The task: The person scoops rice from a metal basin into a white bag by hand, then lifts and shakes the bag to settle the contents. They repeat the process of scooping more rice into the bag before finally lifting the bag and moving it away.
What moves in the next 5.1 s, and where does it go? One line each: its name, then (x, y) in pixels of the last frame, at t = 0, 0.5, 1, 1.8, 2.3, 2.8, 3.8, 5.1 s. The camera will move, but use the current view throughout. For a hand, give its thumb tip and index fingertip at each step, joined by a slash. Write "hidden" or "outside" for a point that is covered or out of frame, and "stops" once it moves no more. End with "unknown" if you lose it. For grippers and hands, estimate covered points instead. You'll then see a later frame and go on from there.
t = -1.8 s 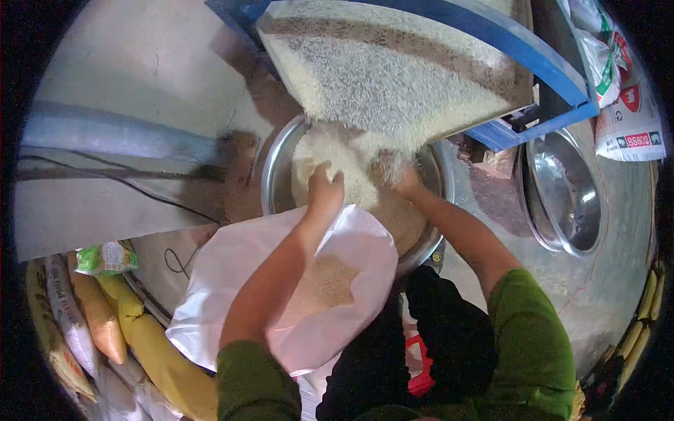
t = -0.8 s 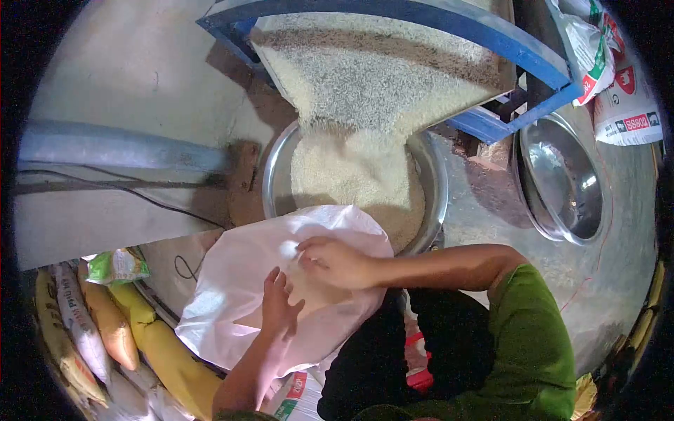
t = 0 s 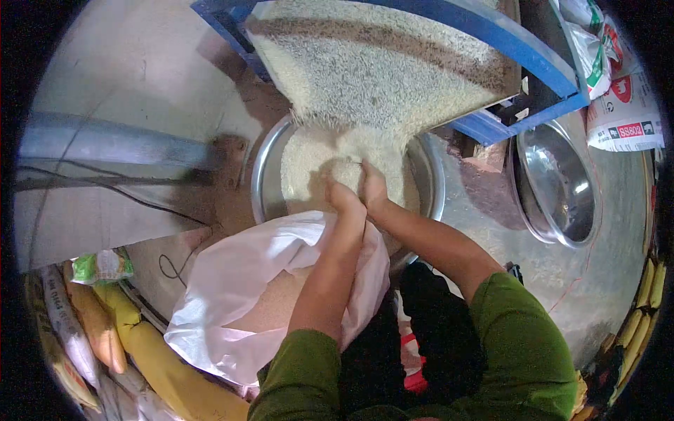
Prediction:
left hand: (328, 171)/(333, 167) (259, 273)/(274, 257) (345, 171)/(338, 165) (280, 213)/(297, 196) (260, 249)/(273, 238) (356, 168)/(344, 168) (273, 267)/(284, 256) (278, 284)/(283, 276)
right hand: (361, 165)/(354, 163) (290, 252)/(282, 251) (388, 160)/(391, 160) (323, 189)/(309, 191) (353, 168)/(348, 169) (383, 173)/(381, 167) (343, 180)/(338, 179) (325, 247)/(320, 240)

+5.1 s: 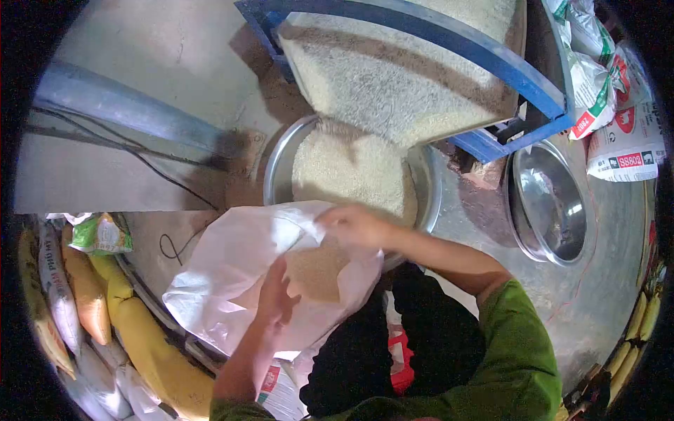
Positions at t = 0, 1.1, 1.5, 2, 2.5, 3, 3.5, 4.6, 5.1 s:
left hand: (280, 260)/(285, 256) (275, 241)/(280, 232) (356, 192)/(351, 187) (364, 178)/(360, 186) (284, 256)/(298, 243) (345, 182)/(334, 177) (351, 171)/(350, 174) (361, 172)/(346, 174) (286, 235)/(306, 229)
right hand: (327, 230)/(323, 225) (302, 248)/(294, 245) (390, 179)/(391, 175) (386, 179)/(382, 185) (306, 247)/(304, 247) (380, 180)/(380, 171) (380, 172)/(370, 173) (366, 188)/(369, 175) (313, 241)/(309, 243)

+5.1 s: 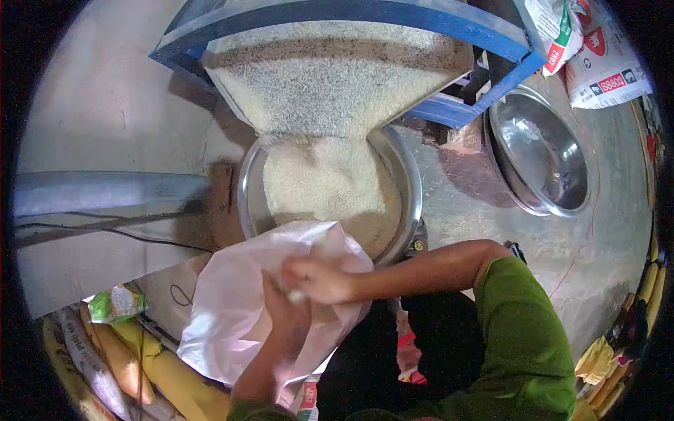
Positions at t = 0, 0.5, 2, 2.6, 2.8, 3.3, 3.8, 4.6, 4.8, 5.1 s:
left hand: (264, 270)/(283, 259) (320, 202)/(315, 198) (291, 170)/(281, 175) (293, 259)/(288, 246) (265, 301)/(266, 295) (346, 181)/(331, 173) (292, 187)/(303, 177) (327, 199)/(312, 186) (326, 174)/(311, 170) (305, 183)/(308, 180)
right hand: (289, 272)/(287, 273) (351, 186)/(358, 177) (339, 173)/(337, 164) (294, 249)/(291, 252) (299, 285)/(297, 278) (355, 185)/(360, 169) (333, 168)/(324, 170) (358, 185)/(358, 172) (355, 183)/(356, 170) (340, 169)/(335, 173)

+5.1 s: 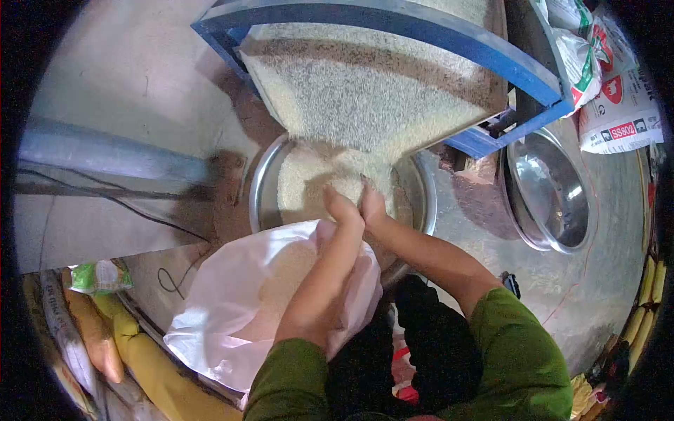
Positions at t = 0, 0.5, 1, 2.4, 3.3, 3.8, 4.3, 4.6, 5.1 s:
white woven bag: (270, 301) (270, 301) (270, 301) (270, 301) (273, 304) (273, 309) (260, 354) (260, 356) (271, 333)
left hand: (324, 187)/(325, 185) (250, 298)/(259, 290) (348, 182)/(331, 178) (350, 178)/(333, 178) (280, 359)/(271, 337) (290, 390)/(293, 387) outside outside outside
right hand: (362, 179)/(356, 183) (301, 278)/(299, 271) (372, 187)/(372, 180) (368, 196)/(367, 188) (324, 238)/(338, 223) (317, 274)/(321, 261) (278, 387)/(272, 380) (276, 388)/(264, 379) (315, 315)/(293, 272)

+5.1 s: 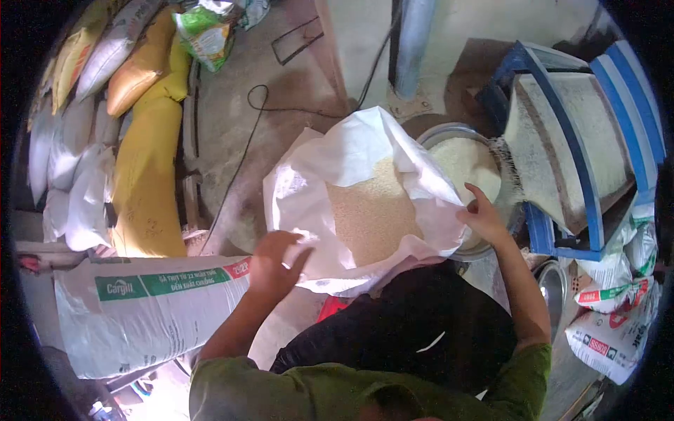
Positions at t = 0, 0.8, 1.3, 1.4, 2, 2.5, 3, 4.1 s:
red plastic stool: (333, 307) (333, 307) (333, 307) (333, 307) (333, 307) (333, 307) (333, 307) (416, 330)
left hand: (314, 259)/(300, 245) (495, 187)/(488, 185) (478, 172)/(472, 172) (475, 169)/(471, 171) (403, 174)/(421, 184) (380, 233)/(379, 237) (294, 311)/(291, 314) (360, 324)/(358, 330)
right hand: (460, 215)/(467, 186) (487, 199)/(482, 199) (477, 187)/(486, 184) (479, 184)/(488, 181) (435, 175)/(428, 174) (539, 328)/(535, 330) (464, 351)/(485, 352) (479, 333)/(487, 328)

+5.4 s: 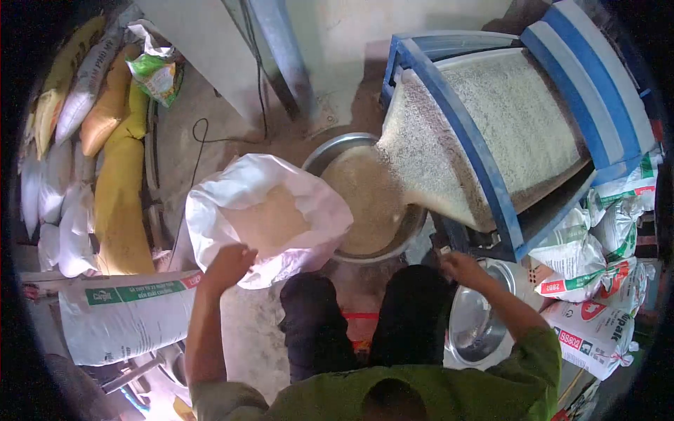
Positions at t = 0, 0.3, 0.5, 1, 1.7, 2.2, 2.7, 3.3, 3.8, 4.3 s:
left hand: (259, 255)/(258, 263) (357, 216)/(359, 212) (376, 203)/(371, 197) (361, 189)/(363, 191) (264, 206)/(270, 200) (370, 199)/(360, 193) (351, 196)/(358, 196) (267, 207)/(275, 195) (373, 193)/(364, 187) (356, 198)/(361, 199)
right hand: (445, 265)/(443, 260) (402, 239)/(401, 234) (385, 211)/(384, 202) (375, 188)/(374, 184) (297, 201)/(295, 194) (389, 196)/(390, 188) (379, 191)/(372, 191) (300, 191)/(297, 194) (378, 193)/(382, 185) (383, 194)/(373, 194)

